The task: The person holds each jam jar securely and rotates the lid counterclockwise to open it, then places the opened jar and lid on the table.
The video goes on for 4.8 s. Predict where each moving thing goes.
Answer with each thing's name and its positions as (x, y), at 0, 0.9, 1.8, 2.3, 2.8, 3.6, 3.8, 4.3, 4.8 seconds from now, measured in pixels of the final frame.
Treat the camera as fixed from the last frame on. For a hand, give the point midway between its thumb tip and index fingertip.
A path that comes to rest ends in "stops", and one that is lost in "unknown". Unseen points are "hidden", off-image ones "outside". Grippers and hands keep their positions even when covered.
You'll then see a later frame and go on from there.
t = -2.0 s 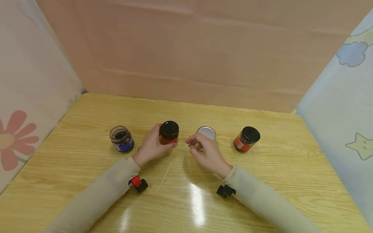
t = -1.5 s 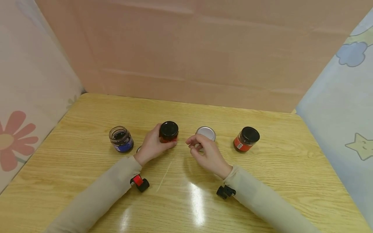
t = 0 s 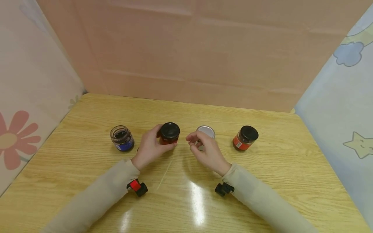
small glass jar of red jam: (168, 137) (173, 141) (177, 147) (176, 147) stops
black lid with white underside: (170, 130) (180, 138) (183, 141) stops
left hand: (174, 137) (178, 142) (178, 149) stops
right hand: (191, 142) (181, 140) (181, 141) stops

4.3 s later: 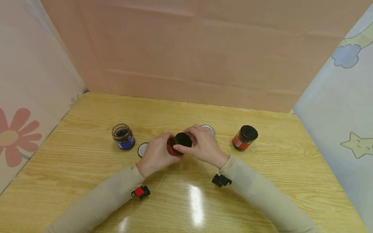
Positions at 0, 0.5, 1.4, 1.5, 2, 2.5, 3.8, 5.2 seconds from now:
small glass jar of red jam: (175, 146) (174, 146) (173, 144) (173, 144) (173, 143) (173, 142) (169, 140) (170, 140)
black lid with white underside: (183, 141) (183, 141) (182, 140) (183, 140) (186, 136) (189, 136) (191, 140) (192, 141)
left hand: (181, 150) (181, 149) (180, 149) (180, 149) (180, 147) (179, 146) (175, 142) (175, 143)
right hand: (181, 143) (180, 142) (180, 141) (181, 141) (186, 136) (189, 136) (194, 141) (193, 143)

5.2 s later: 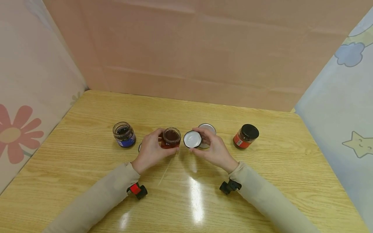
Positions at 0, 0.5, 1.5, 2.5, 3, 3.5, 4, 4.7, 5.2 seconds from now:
black lid with white underside: (192, 139) (192, 141) (190, 141) (188, 146) (187, 150) (185, 151) stops
right hand: (194, 141) (194, 143) (191, 143) (190, 148) (189, 151) (187, 153) stops

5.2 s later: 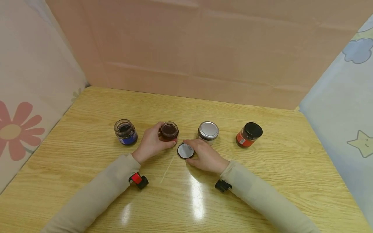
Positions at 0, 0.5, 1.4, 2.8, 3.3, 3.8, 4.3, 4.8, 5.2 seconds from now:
left hand: (174, 135) (174, 134) (178, 127) (204, 131) (208, 134) (210, 133) stops
right hand: (187, 152) (187, 151) (194, 143) (216, 137) (218, 137) (216, 136) (215, 134) (216, 134) (214, 131)

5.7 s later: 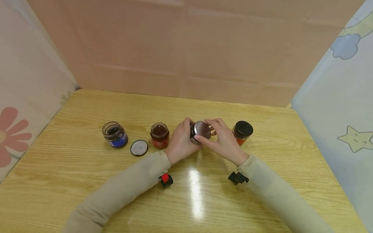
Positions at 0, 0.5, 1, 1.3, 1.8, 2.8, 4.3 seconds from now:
left hand: (201, 135) (203, 136) (203, 140) (203, 140) (204, 141) (206, 144) (203, 143)
right hand: (203, 130) (202, 132) (201, 134) (201, 135) (200, 136) (200, 138) (204, 137)

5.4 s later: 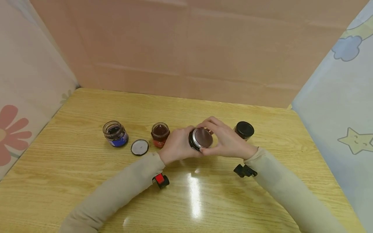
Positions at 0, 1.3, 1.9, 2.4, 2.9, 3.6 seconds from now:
silver metal lid: (202, 138) (206, 133) (212, 131) (215, 133) (216, 134) (218, 136)
right hand: (201, 140) (208, 135) (215, 130) (218, 133) (219, 135) (221, 137)

